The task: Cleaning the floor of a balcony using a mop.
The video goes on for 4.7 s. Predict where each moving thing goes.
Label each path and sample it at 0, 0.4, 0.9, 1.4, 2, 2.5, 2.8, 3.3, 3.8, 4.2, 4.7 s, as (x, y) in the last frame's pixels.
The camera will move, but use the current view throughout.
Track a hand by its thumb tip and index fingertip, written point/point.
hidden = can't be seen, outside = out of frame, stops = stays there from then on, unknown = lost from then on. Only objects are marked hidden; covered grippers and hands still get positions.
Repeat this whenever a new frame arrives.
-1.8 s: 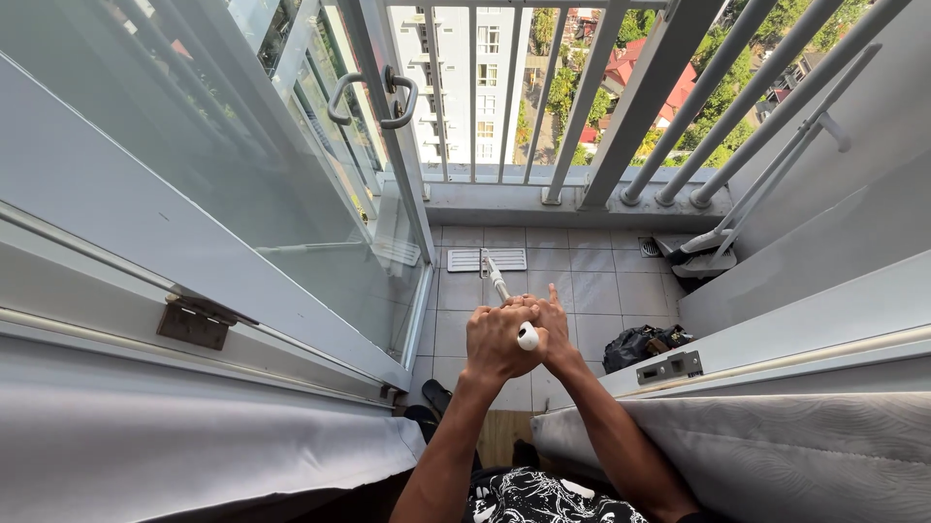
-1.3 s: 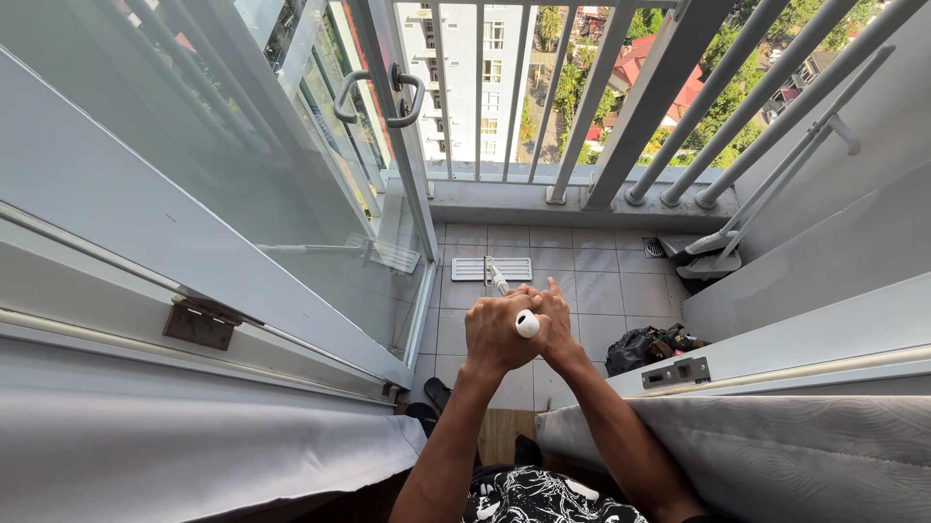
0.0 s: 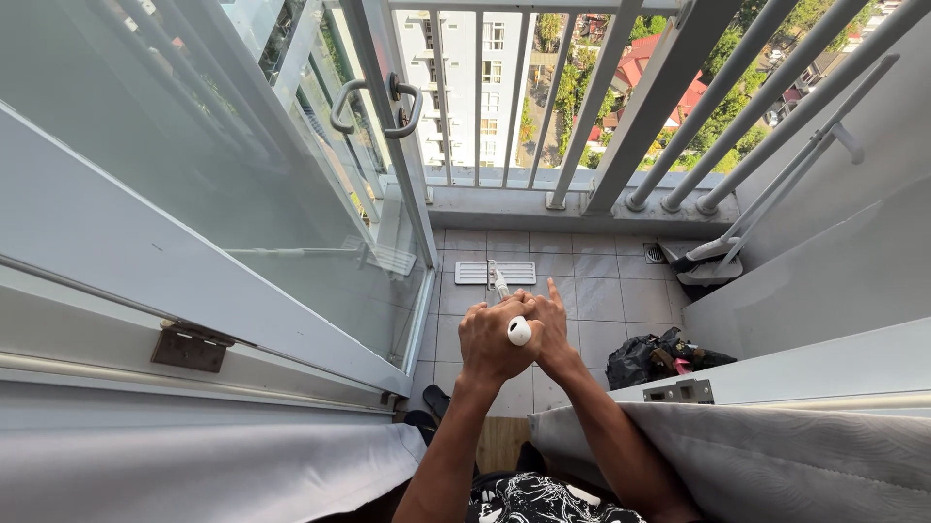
white flat mop with metal handle: (503, 292) (506, 299) (501, 295) (500, 300) (499, 305) (484, 338) (486, 347) (475, 405) (476, 441) (502, 404) (530, 335)
left hand: (529, 326)/(532, 309) (530, 313)/(533, 303) (527, 325)/(527, 325) (533, 339)/(526, 335) (521, 349)/(525, 323) (508, 396)/(513, 386) (521, 415)/(520, 398) (526, 484)/(524, 456) (539, 513)/(536, 474) (549, 458)/(549, 423) (568, 386)/(566, 362)
right hand: (506, 307)/(509, 311) (503, 311)/(515, 318) (510, 303)/(512, 318) (512, 313)/(523, 327) (492, 334)/(497, 303) (482, 367)/(484, 355) (487, 385)/(490, 354) (482, 440)/(478, 405) (477, 494)/(471, 450) (498, 459)/(494, 409) (528, 386)/(528, 347)

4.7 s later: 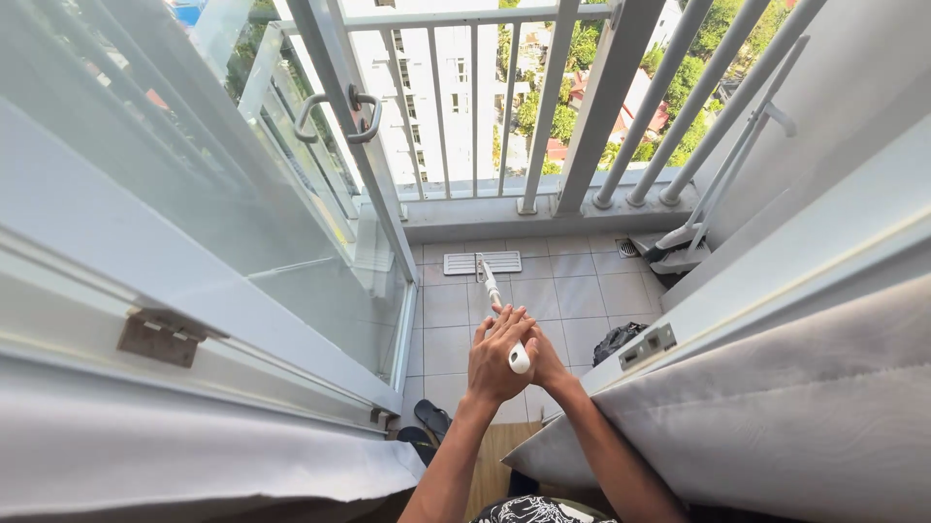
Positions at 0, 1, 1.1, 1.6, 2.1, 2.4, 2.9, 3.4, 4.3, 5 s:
white flat mop with metal handle: (496, 299) (493, 371) (492, 393) (495, 451) (486, 490) (487, 499) (523, 357) (537, 291) (527, 327) (520, 357)
left hand: (531, 343)/(529, 321) (520, 449)/(521, 405) (519, 473)/(521, 430) outside/(521, 503) outside outside (554, 447)/(555, 396) (563, 355)/(566, 314) (546, 402)/(541, 362) (533, 427)/(532, 383)
right hand: (497, 349)/(496, 313) (494, 412)/(502, 381) (491, 434)/(500, 406) (497, 488)/(500, 455) outside/(497, 488) outside/(497, 492) (519, 404)/(519, 373) (532, 338)/(533, 309) (521, 377)/(516, 347) (513, 399)/(512, 368)

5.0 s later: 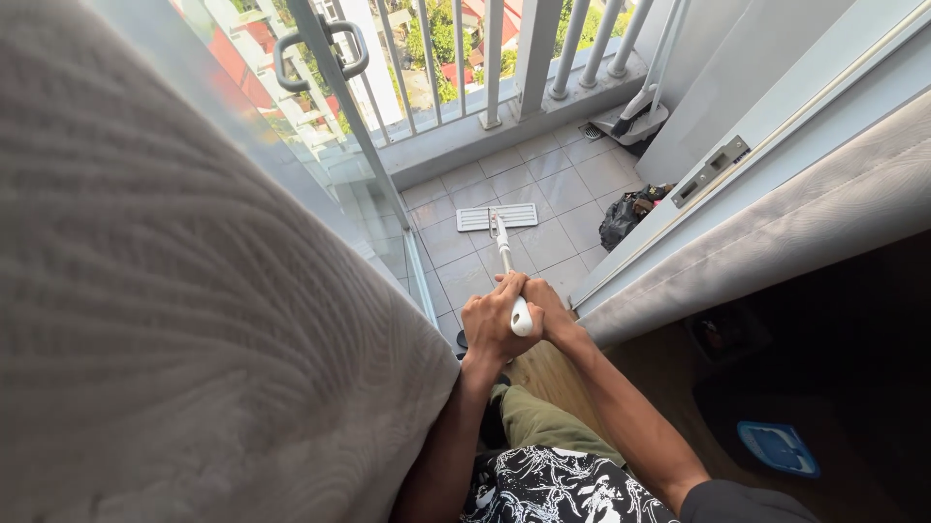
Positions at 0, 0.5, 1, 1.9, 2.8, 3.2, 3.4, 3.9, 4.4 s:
white flat mop with metal handle: (506, 261) (527, 237) (575, 200) (608, 118) (553, 32) outside outside outside outside
left hand: (529, 312)/(522, 278) (553, 284)/(548, 253) (629, 236)/(620, 209) (663, 134)/(657, 109) outside outside outside outside outside
right hand: (506, 302)/(500, 277) (519, 280)/(516, 251) (578, 242)/(576, 223) (609, 169)/(610, 154) (556, 67)/(548, 75) (557, 18)/(558, 9) (562, 30)/(574, 15) (577, 54)/(581, 59) (609, 37)/(610, 43)

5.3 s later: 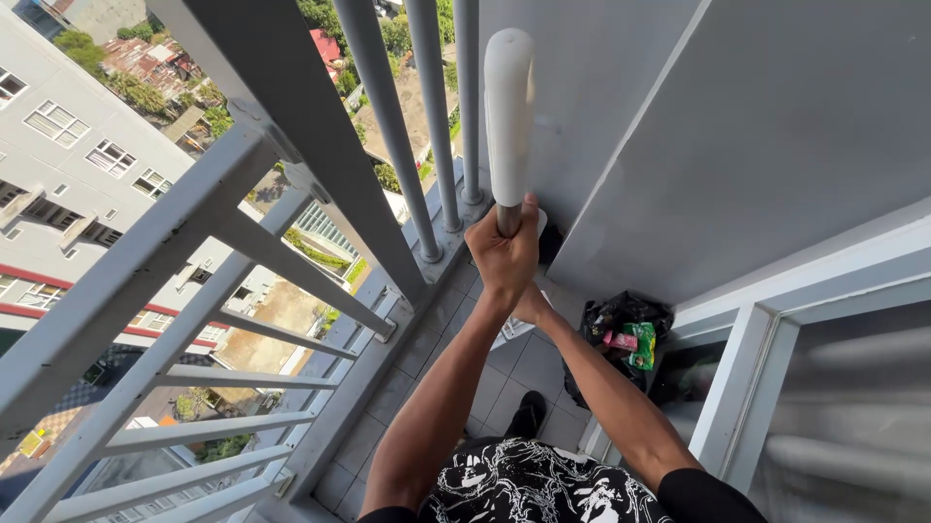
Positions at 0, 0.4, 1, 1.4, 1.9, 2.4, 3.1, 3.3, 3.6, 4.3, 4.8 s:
white flat mop with metal handle: (508, 225) (494, 214) (510, 238) (538, 215) (593, 230) (620, 217) (652, 194) (632, 186) (589, 182) (494, 119) (492, 120)
left hand: (529, 202)/(522, 238) (522, 188)/(511, 221) (537, 172)/(517, 205) (569, 178)/(553, 223) (655, 208)/(620, 241) (683, 194)/(656, 231) (730, 175)/(696, 212) (705, 160)/(672, 201) (671, 144)/(666, 126) (515, 79)/(500, 112) (517, 92)/(503, 116)
right hand: (490, 294)/(491, 275) (495, 282)/(506, 284) (500, 274)/(505, 270) (520, 281)/(524, 277) (546, 285)/(545, 284) (550, 282)/(538, 265) (568, 251)/(563, 230) (575, 256)/(571, 244) (539, 237)/(542, 254) (470, 164)/(479, 151) (462, 154)/(469, 138)

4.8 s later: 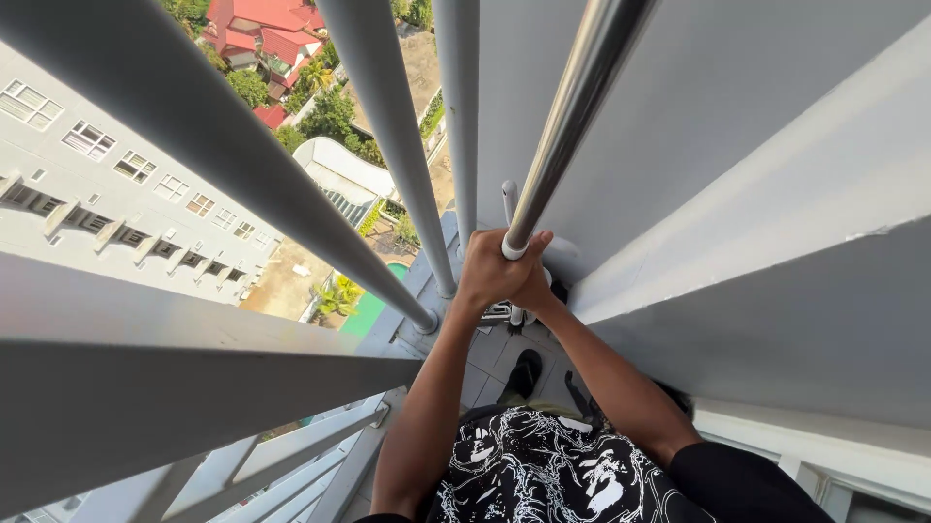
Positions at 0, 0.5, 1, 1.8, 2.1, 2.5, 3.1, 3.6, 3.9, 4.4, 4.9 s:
white flat mop with metal handle: (515, 244) (509, 238) (514, 226) (515, 247) (527, 250) (544, 230) (543, 251) (542, 245) (535, 238) (521, 237) (528, 227)
left hand: (548, 238)/(530, 258) (529, 222)/(525, 231) (524, 215)/(518, 234) (537, 240)/(525, 268) (551, 247)/(539, 276) (570, 240)/(560, 277) (573, 303)/(561, 341) (572, 333)/(562, 377) (565, 337)/(555, 383) (549, 362)/(540, 400) (550, 271)/(542, 298)
right hand: (481, 267)/(487, 245) (511, 231)/(506, 242) (483, 251)/(484, 248) (481, 281)/(485, 259) (479, 296)/(480, 274) (490, 303)/(489, 285) (490, 333)/(495, 298) (501, 338)/(506, 327) (501, 337)/(508, 330) (495, 331)/(496, 327) (491, 320)/(497, 316)

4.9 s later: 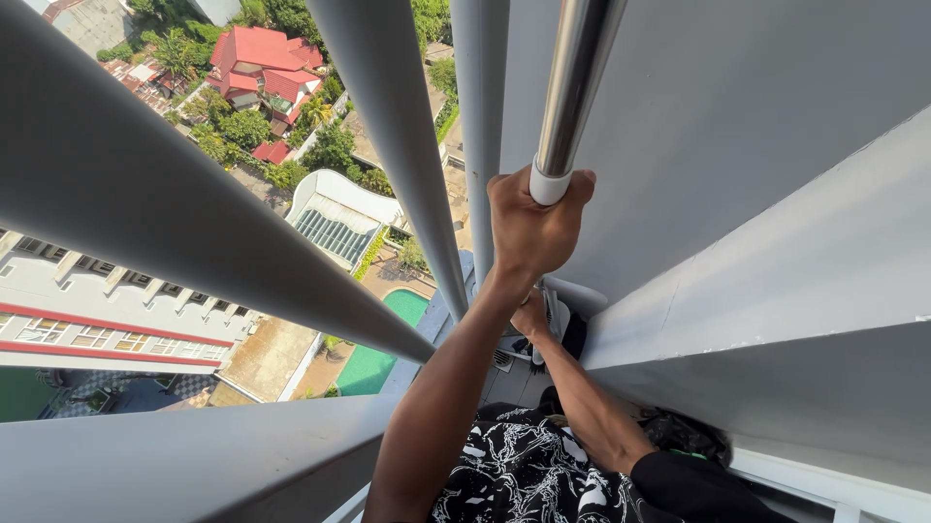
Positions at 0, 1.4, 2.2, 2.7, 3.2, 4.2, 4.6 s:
white flat mop with metal handle: (548, 186) (508, 186) (526, 204) (538, 210) (536, 208) (551, 177) (548, 184)
left hand: (585, 174)/(575, 205) (531, 165)/(520, 189) (545, 189)/(536, 205) (559, 186)/(549, 212) (561, 183)/(548, 216) (581, 155)/(568, 196) (580, 167)/(567, 200)
right hand: (499, 296)/(505, 294) (475, 229)/(489, 206) (486, 222)/(492, 223) (489, 247)/(495, 246) (497, 273)/(504, 264) (490, 289)/(501, 258) (495, 289)/(498, 276)

